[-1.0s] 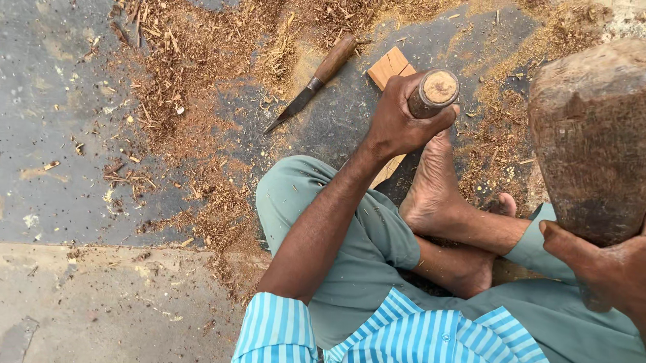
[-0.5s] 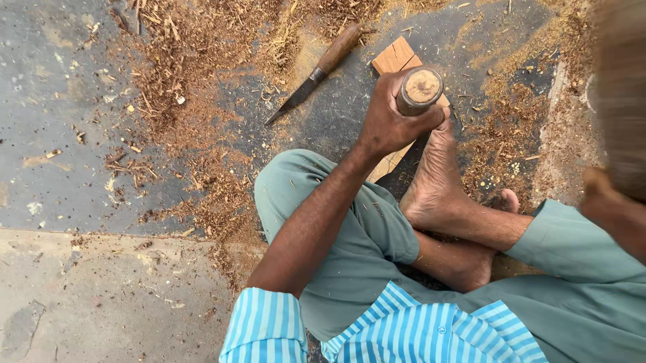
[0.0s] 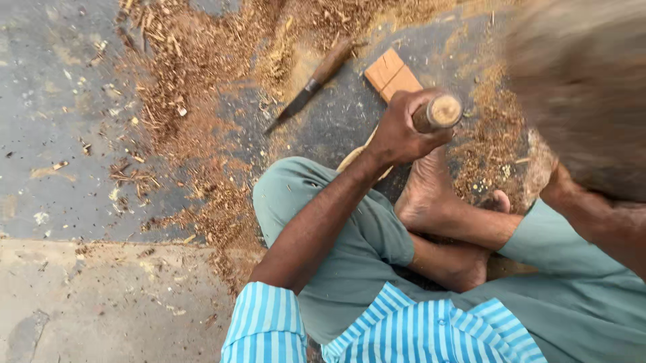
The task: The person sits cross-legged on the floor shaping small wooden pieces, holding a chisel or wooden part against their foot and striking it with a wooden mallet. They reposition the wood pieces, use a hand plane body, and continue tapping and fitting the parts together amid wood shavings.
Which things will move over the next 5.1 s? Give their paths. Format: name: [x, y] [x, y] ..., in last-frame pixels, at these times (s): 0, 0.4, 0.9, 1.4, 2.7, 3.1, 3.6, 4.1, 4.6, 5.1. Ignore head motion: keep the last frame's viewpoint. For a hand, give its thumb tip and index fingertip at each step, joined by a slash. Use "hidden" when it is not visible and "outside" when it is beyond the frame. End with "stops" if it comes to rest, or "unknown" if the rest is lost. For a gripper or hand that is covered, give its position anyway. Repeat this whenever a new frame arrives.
wooden mallet: [585, 106] outside [530, 103] [528, 188] [514, 202] [515, 199] [630, 164] [472, 105] [525, 149] [536, 186]
wide chisel with teal blade: [426, 119] [418, 134] [407, 122] [365, 73] [271, 72] stops
narrow chisel with dark blade: [312, 87] [312, 87] [312, 87] [312, 87] [439, 82] [405, 81] [424, 122] [419, 122] [450, 55] [445, 60]
left hand: [454, 133]/[450, 100] [447, 135]/[434, 131] [435, 131]/[434, 107] [407, 78]/[375, 62] [458, 72]/[441, 44] [434, 71]/[427, 65] [447, 116]/[444, 99] [436, 115]/[443, 91] [469, 60]/[458, 58] [465, 80]/[454, 70]
right hand: [512, 175]/[550, 85] [519, 191]/[564, 99] [508, 193]/[533, 86] [508, 213]/[528, 178] [499, 221]/[513, 193] [497, 224]/[518, 190] [547, 196]/[576, 168] [489, 175]/[521, 94] [499, 184]/[526, 144] [507, 217]/[528, 188]

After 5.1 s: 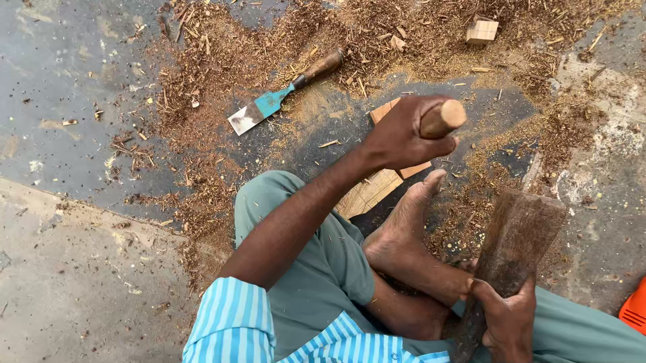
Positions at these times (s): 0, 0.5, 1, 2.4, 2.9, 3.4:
wooden mallet: [508, 260] [557, 276] [494, 211] [522, 257] [521, 254] [553, 135]
narrow chisel with dark blade: [424, 129] [415, 146] [416, 172] [405, 144] [393, 137] [448, 116]
left hand: [456, 145]/[449, 134] [444, 153]/[439, 144] [439, 188]/[442, 171] [429, 157]/[420, 126] [431, 137]/[420, 135] [471, 126]/[465, 115]
right hand: [473, 283]/[500, 260] [494, 306]/[546, 276] [478, 261]/[557, 224] [473, 280]/[554, 238] [478, 286]/[535, 246] [518, 193]/[597, 113]

